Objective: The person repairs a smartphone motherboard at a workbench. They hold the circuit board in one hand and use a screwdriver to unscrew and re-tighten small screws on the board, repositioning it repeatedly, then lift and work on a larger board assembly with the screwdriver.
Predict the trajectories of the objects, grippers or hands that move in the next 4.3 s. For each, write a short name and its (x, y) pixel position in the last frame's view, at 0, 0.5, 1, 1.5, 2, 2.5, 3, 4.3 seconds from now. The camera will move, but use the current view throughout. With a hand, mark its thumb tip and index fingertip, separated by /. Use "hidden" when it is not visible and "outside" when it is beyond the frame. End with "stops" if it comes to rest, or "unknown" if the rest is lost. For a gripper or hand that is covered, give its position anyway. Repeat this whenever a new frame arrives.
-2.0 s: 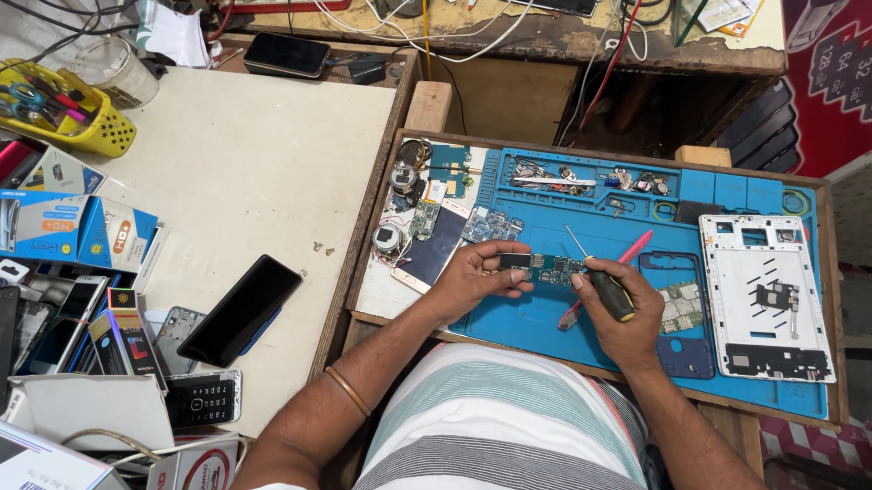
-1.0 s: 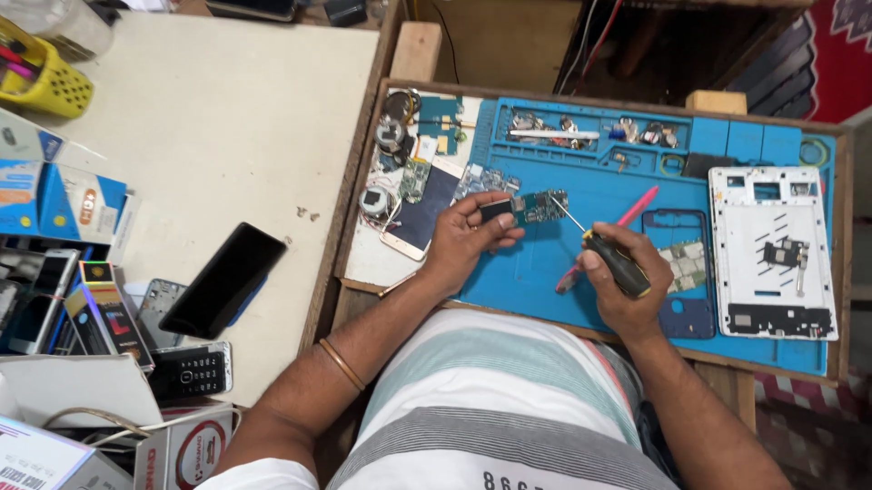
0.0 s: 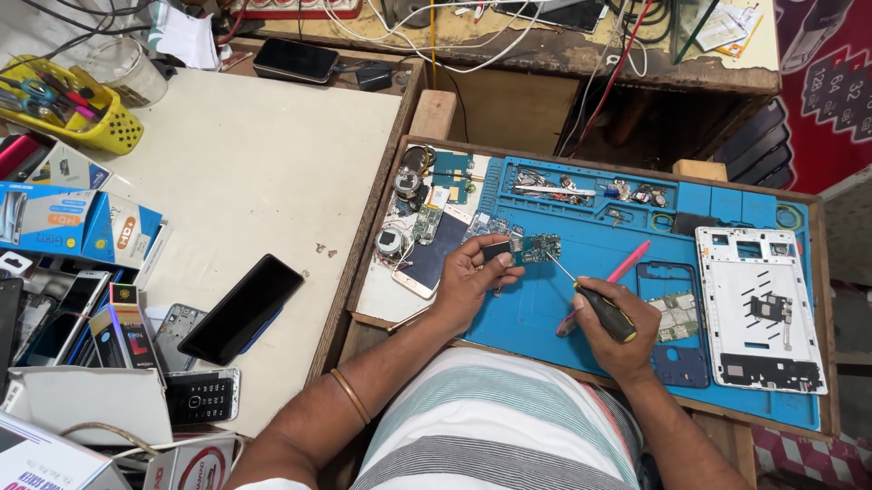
small teal circuit board with black pad: (523, 249) (524, 255) (520, 247) (537, 279) (538, 279) (540, 279) (543, 297) (547, 296)
black and yellow screwdriver: (598, 302) (605, 306) (616, 302) (590, 285) stops
left hand: (506, 257)/(508, 240) (505, 263)/(506, 244) (504, 257)/(501, 239) (520, 283)/(528, 265) (521, 284)/(525, 256) (519, 283)/(522, 250) (522, 294)/(535, 259) (517, 284)/(528, 263)
right hand: (577, 300)/(583, 280) (585, 300)/(593, 282) (597, 292)/(602, 277) (565, 296)/(576, 266) (565, 297)/(575, 271) stops

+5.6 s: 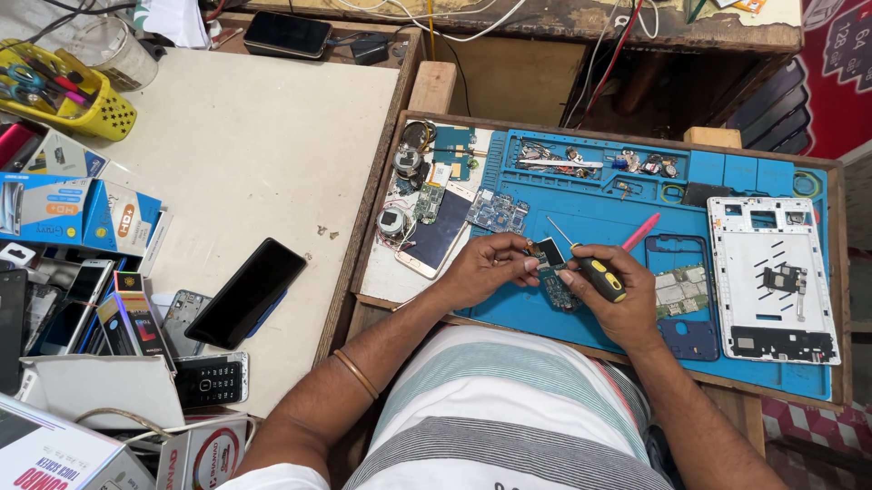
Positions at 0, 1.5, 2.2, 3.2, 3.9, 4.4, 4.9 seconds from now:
small teal circuit board with black pad: (556, 274) (554, 271) (556, 269) (555, 269) (552, 270) (553, 274) (526, 221)
black and yellow screwdriver: (594, 271) (592, 273) (594, 271) (595, 270) (593, 272) (593, 273) (603, 286)
left hand: (529, 264)/(537, 255) (530, 267)/(542, 250) (532, 263)/(545, 250) (530, 261)/(541, 248) (528, 260)/(538, 256) (531, 273)/(535, 273) (501, 224)/(508, 228)

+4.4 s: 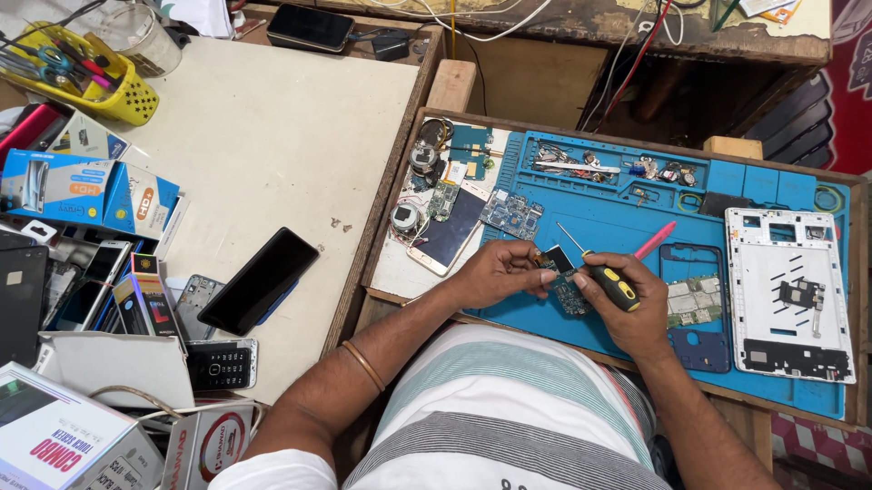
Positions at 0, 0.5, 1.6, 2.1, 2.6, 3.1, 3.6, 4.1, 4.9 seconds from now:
small teal circuit board with black pad: (565, 278) (540, 224) (550, 229) (541, 218) (535, 215) (538, 217) (554, 230) (543, 238) (542, 237)
black and yellow screwdriver: (606, 279) (616, 293) (592, 292) (605, 290) (620, 285) (642, 270) (658, 274) (616, 304) (538, 362)
left hand: (544, 275)/(547, 276) (516, 226)/(522, 229) (528, 232)/(536, 232) (521, 222)/(527, 227) (513, 218)/(521, 224) (517, 221)/(526, 224) (530, 233)/(541, 232) (519, 239)/(527, 241) (519, 239)/(526, 240)
right hand: (581, 282)/(587, 261) (589, 291)/(601, 267) (570, 295)/(573, 265) (583, 288)/(586, 262) (602, 281)/(603, 262) (624, 266)/(628, 248) (647, 295)/(633, 257) outside (556, 435)/(518, 398)

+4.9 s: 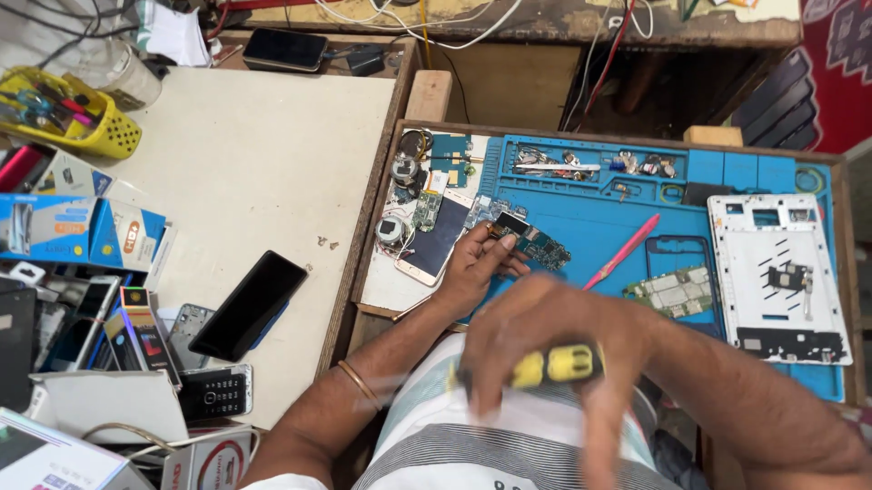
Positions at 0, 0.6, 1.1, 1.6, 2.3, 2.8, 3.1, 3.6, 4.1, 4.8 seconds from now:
small teal circuit board with black pad: (530, 238) (530, 226) (537, 225) (537, 227) (535, 228) (535, 228) (536, 229) (535, 230) (534, 236) (523, 218)
black and yellow screwdriver: (525, 369) (600, 234) (592, 244) (588, 246) (587, 246) (588, 245) (589, 247) (589, 247) (588, 246) (577, 272)
left hand: (507, 243)/(515, 243) (507, 228)/(517, 229) (513, 227)/(522, 228) (513, 228)/(523, 232) (514, 228)/(521, 234) (513, 228)/(521, 235) (513, 228)/(522, 235) (514, 229)/(522, 236) (519, 236)/(528, 239) (507, 222)/(512, 230)
right hand: (547, 443)/(507, 407) (562, 254)/(579, 224) (551, 266)/(572, 230) (550, 267)/(569, 232) (551, 267)/(568, 233) (551, 268)/(569, 233) (551, 268)/(569, 233) (551, 269)/(571, 234) (556, 264)/(569, 229) (559, 279)/(560, 246)

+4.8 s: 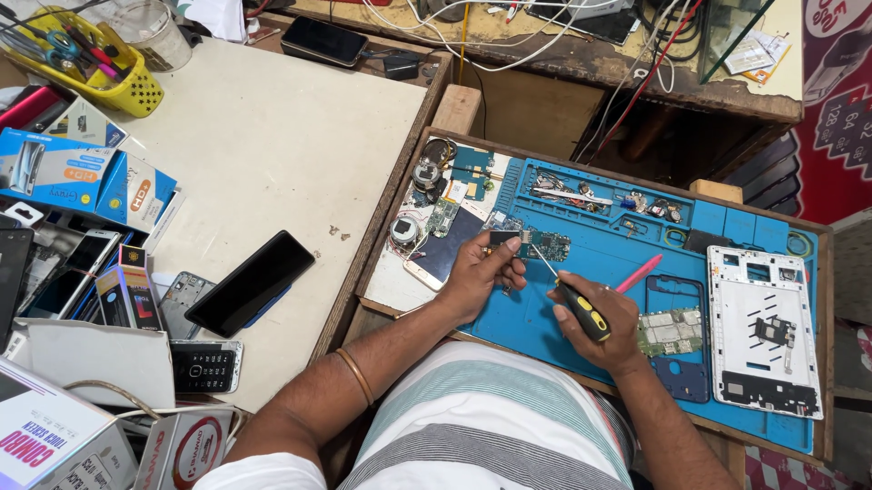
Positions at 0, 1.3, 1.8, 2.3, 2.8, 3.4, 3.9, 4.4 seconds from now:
small teal circuit board with black pad: (530, 242) (530, 244) (528, 242) (528, 241) (526, 243) (547, 278) stops
black and yellow screwdriver: (576, 301) (582, 300) (594, 301) (610, 294) (614, 294) (608, 274) (576, 287) (581, 283)
left hand: (514, 243)/(517, 252) (514, 243)/(517, 253) (511, 241)/(514, 250) (511, 241)/(516, 248) (509, 242)/(513, 248) (535, 279)/(537, 281) (540, 290)/(540, 286) (535, 282)/(539, 276)
right hand: (558, 305)/(564, 274) (569, 301)/(569, 276) (580, 296)/(579, 276) (600, 289)/(596, 272) (602, 290)/(598, 274) (586, 278)/(598, 257) (558, 293)/(561, 272) (562, 291)/(569, 269)

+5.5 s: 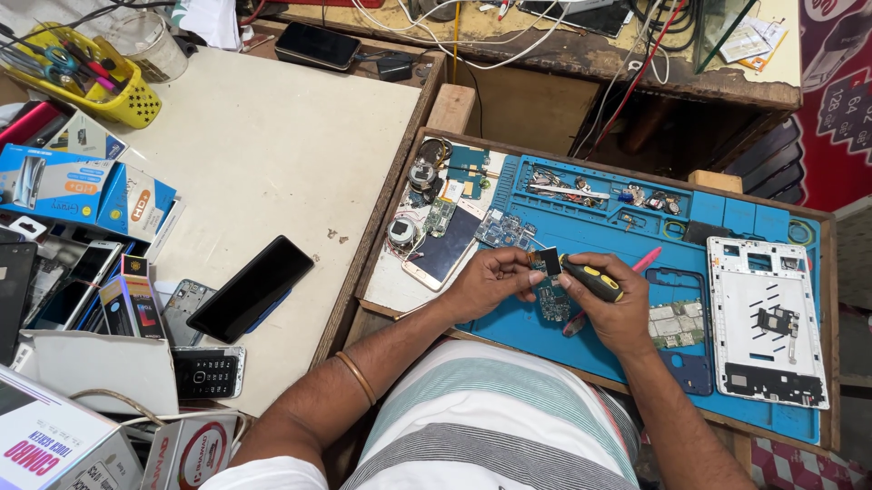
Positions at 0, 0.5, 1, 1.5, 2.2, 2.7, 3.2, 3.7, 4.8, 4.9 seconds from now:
small teal circuit board with black pad: (550, 284) (548, 289) (530, 242) (532, 246) (529, 243) (525, 240) (525, 246) (530, 255) (546, 279) (550, 284)
black and yellow screwdriver: (583, 275) (578, 279) (598, 279) (584, 293) (594, 290) (588, 298) (602, 306) (602, 307) (589, 282) (590, 281)
left hand: (535, 277)/(539, 274) (535, 284)/(541, 280) (512, 241)/(515, 246) (515, 249)/(519, 249) (511, 246)/(516, 249) (508, 242)/(513, 245) (511, 246)/(516, 248) (517, 252)/(521, 253) (532, 277)/(540, 270) (536, 283)/(543, 276)
right hand: (565, 282)/(570, 263) (559, 287)/(564, 267) (577, 281)/(589, 263) (565, 290)/(573, 275) (572, 287)/(580, 273) (570, 294)/(576, 281) (584, 297)/(588, 289) (584, 300)/(585, 290) (563, 283)/(567, 258) (566, 284)/(568, 260)

